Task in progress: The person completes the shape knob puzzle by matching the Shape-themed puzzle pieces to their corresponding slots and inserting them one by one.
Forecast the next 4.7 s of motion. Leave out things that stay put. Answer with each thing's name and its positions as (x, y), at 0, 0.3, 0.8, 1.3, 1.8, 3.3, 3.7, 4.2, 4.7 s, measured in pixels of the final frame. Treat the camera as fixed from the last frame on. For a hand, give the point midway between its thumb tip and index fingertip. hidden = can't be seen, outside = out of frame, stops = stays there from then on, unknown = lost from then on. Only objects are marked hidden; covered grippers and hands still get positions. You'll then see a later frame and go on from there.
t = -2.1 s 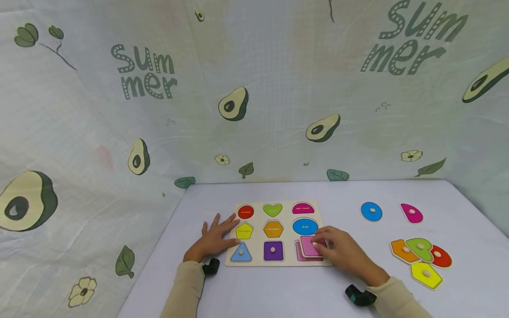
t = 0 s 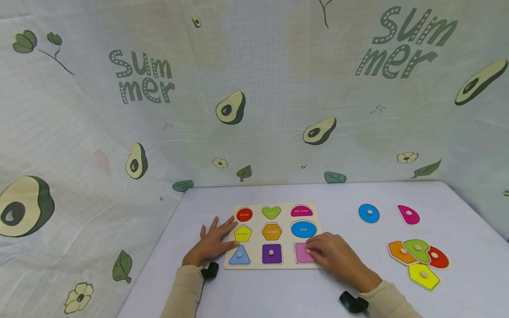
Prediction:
yellow pentagon puzzle piece: (424, 276) (424, 276) (424, 276) (424, 276) (424, 276) (424, 276) (424, 276) (421, 276) (410, 273)
right hand: (309, 255) (309, 256) (310, 256) (327, 248) (347, 246) (426, 266) (433, 274) (428, 279) (416, 273)

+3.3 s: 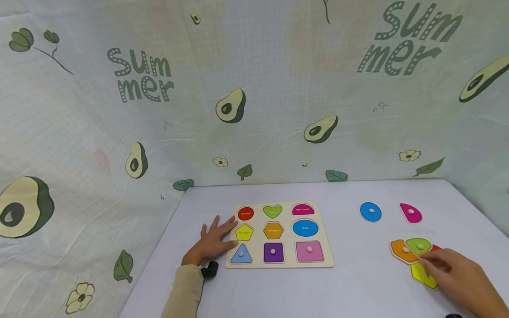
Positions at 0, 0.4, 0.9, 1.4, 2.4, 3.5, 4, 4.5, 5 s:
yellow pentagon puzzle piece: (422, 275) (422, 275) (424, 275) (413, 272) (381, 262) (357, 239) (339, 233) (328, 229) (318, 228)
right hand: (429, 265) (435, 272) (431, 278) (418, 272) (386, 266) (359, 241) (342, 233) (332, 229) (321, 229)

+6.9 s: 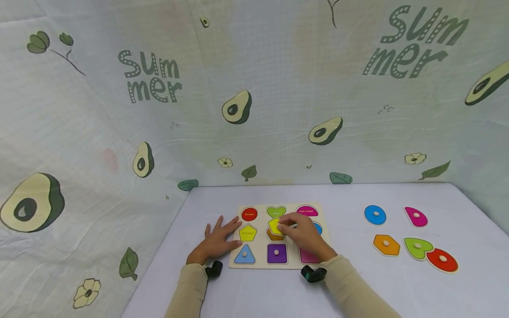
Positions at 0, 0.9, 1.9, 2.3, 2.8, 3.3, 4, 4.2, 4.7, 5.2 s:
yellow pentagon puzzle piece: (278, 227) (256, 230) (248, 233) stops
right hand: (279, 228) (257, 232) (247, 235) (247, 235) (246, 233) (247, 234) (253, 236) (258, 237) (283, 233) (310, 238)

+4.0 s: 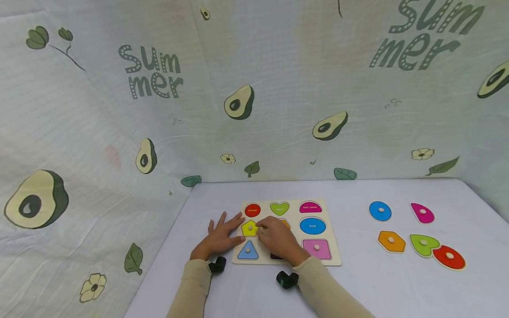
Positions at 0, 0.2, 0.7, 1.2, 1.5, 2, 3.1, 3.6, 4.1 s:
right hand: (257, 232) (261, 234) (286, 230) (314, 235) (333, 235) (381, 237) (395, 246) stops

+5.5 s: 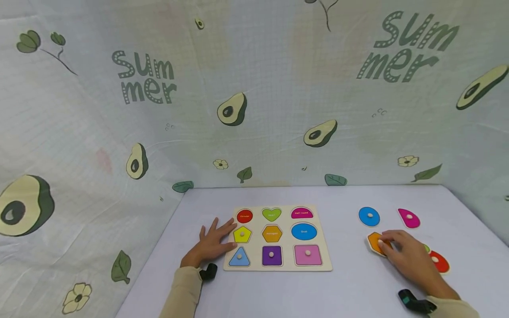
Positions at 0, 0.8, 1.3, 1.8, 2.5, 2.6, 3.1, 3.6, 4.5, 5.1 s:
orange hexagon puzzle piece: (379, 244) (370, 236) (358, 234) (346, 231) (335, 229) (334, 229) (329, 228) (319, 226) (307, 223) (296, 224)
right hand: (384, 246) (376, 235) (362, 234) (350, 230) (339, 228) (337, 228) (332, 227) (322, 226) (309, 222) (299, 224)

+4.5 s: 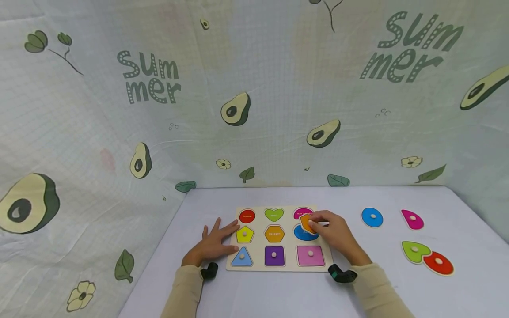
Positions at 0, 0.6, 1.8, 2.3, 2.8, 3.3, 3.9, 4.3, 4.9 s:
orange hexagon puzzle piece: (309, 223) (298, 225) (279, 229) (275, 232) stops
right hand: (312, 223) (301, 224) (281, 231) (276, 233) (275, 235) (273, 236) (274, 236) (284, 233) (324, 221)

